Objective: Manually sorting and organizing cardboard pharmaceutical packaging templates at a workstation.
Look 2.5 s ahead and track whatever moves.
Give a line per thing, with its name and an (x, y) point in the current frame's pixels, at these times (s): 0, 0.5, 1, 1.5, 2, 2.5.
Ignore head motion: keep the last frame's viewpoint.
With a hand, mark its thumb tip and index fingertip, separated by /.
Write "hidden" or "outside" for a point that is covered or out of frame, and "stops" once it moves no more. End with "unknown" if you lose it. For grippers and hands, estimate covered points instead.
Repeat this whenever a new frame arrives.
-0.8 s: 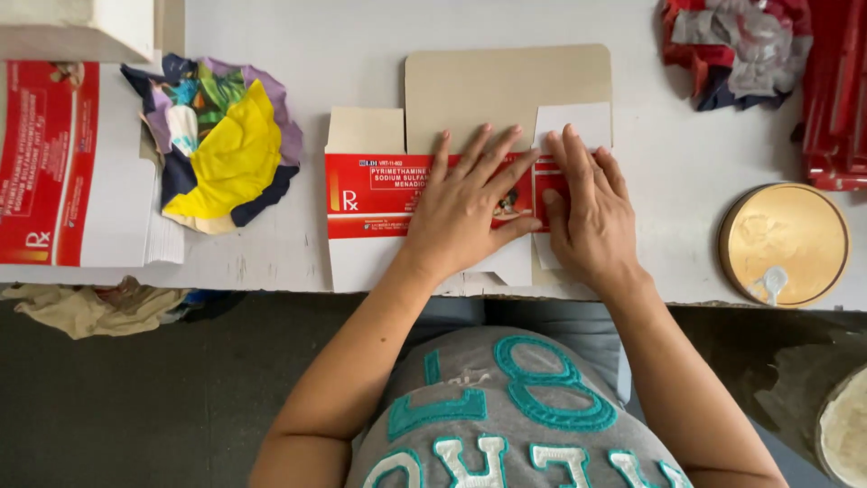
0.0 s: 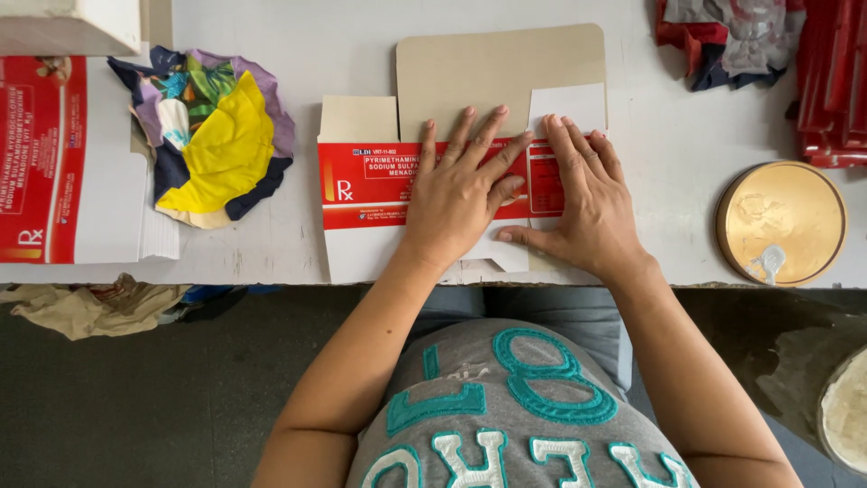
red and white unfolded medicine carton: hidden hidden outside (484, 150) (488, 159) (496, 155)
left hand: (525, 188)/(529, 134) (538, 213)/(527, 136) (534, 216)/(522, 138) (436, 161)/(430, 116) (298, 112)/(294, 75) (396, 154)/(380, 120)
right hand: (500, 242)/(559, 120) outside (569, 30)/outside (523, 178)/(547, 90) (499, 197)/(537, 93) (496, 215)/(533, 100)

